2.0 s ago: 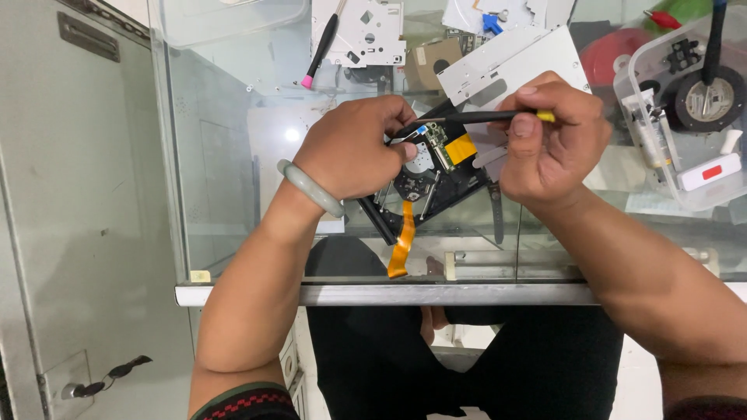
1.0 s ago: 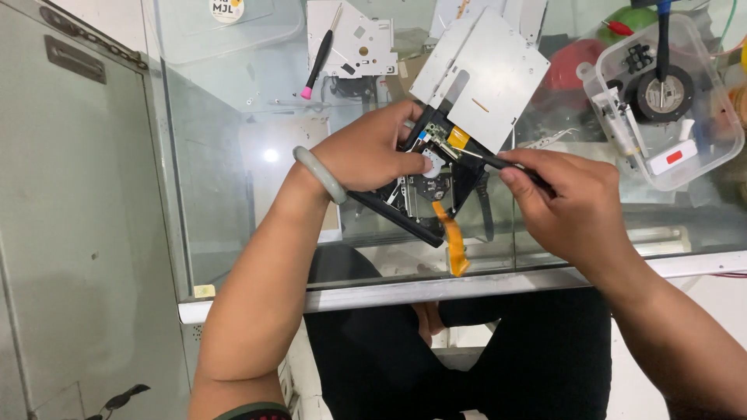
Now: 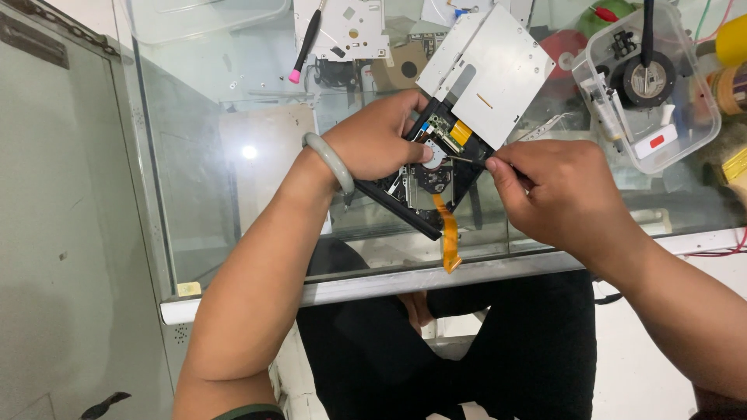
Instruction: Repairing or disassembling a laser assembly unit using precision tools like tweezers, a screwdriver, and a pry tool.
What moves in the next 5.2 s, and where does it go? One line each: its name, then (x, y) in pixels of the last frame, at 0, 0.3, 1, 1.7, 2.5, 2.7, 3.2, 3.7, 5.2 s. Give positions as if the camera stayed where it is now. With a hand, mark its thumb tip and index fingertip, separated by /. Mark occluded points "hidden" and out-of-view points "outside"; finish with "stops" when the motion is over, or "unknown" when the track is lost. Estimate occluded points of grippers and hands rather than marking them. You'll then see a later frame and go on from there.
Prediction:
black screwdriver with yellow cap: (493, 165) (477, 158) (465, 153) (467, 152) (468, 153) (470, 152) (467, 154) (467, 155) hidden
left hand: (429, 153)/(433, 129) (429, 154)/(430, 131) (432, 155)/(426, 132) (432, 153)/(432, 112) (429, 153)/(430, 133) (428, 152)/(430, 131) (424, 152)/(425, 136) stops
right hand: (491, 162)/(498, 172) (482, 162)/(515, 174) (475, 151)/(505, 154) (472, 150)/(515, 156) (472, 151)/(512, 156) (483, 147)/(522, 165) (518, 175)/(511, 165) (528, 147)/(517, 164) (500, 142)/(487, 147)

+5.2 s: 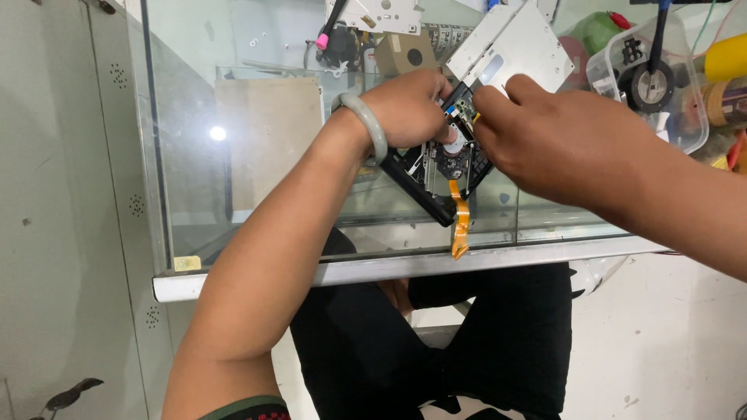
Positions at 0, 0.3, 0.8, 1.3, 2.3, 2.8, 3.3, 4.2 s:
black screwdriver with yellow cap: hidden hidden hidden hidden (526, 110) (587, 78) (549, 42) (522, 69)
small green circuit board: (466, 114) (466, 115) (467, 116) (467, 118) (497, 102) (502, 97) (502, 97) (497, 120)
right hand: (532, 129)/(519, 133) (515, 126)/(518, 152) (516, 142)/(530, 160) (512, 138)/(537, 147) (537, 116)/(524, 93) (593, 98)/(572, 44) (507, 95)/(522, 60) (493, 133)/(507, 90)

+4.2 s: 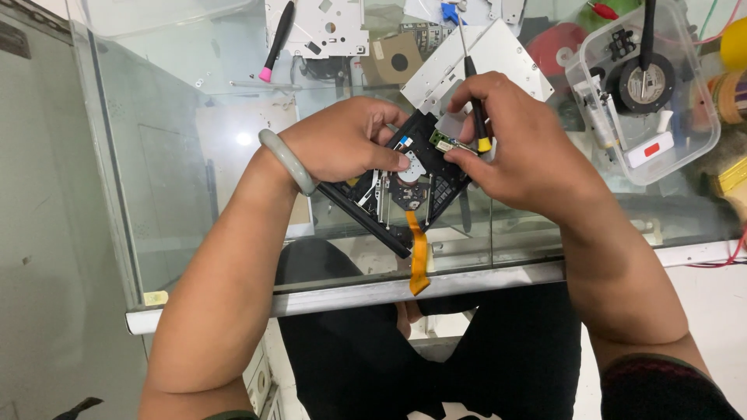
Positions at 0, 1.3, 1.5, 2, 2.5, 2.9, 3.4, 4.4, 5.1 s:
black screwdriver with yellow cap: (473, 87) (459, 115) (470, 99) (503, 62) (465, 130) (460, 132) (456, 159) (465, 186) (457, 167)
small green circuit board: (449, 144) (445, 156) (439, 151) (453, 115) stops
left hand: (410, 165)/(416, 152) (409, 165)/(412, 151) (407, 170)/(433, 130) (406, 168)/(423, 110) (408, 169)/(426, 120) (407, 170)/(427, 129) (405, 171)/(422, 114) (402, 175)/(418, 106) (395, 173)/(419, 128)
right hand: (450, 155)/(457, 111) (449, 168)/(449, 138) (442, 161)/(453, 115) (466, 120)/(484, 60) (450, 134)/(439, 144) (442, 133)/(437, 139) (426, 177)/(435, 163) (464, 189)/(429, 196) (427, 158)/(450, 162)

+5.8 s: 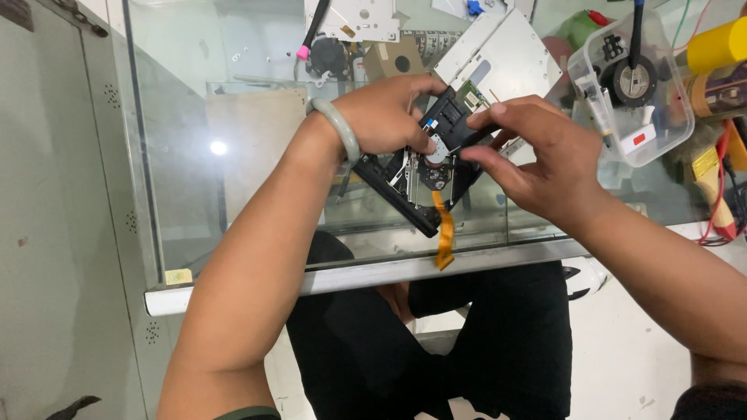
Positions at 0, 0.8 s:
black screwdriver with yellow cap: (481, 134) (522, 143)
right hand: (463, 158)/(491, 111) (500, 163)/(538, 134)

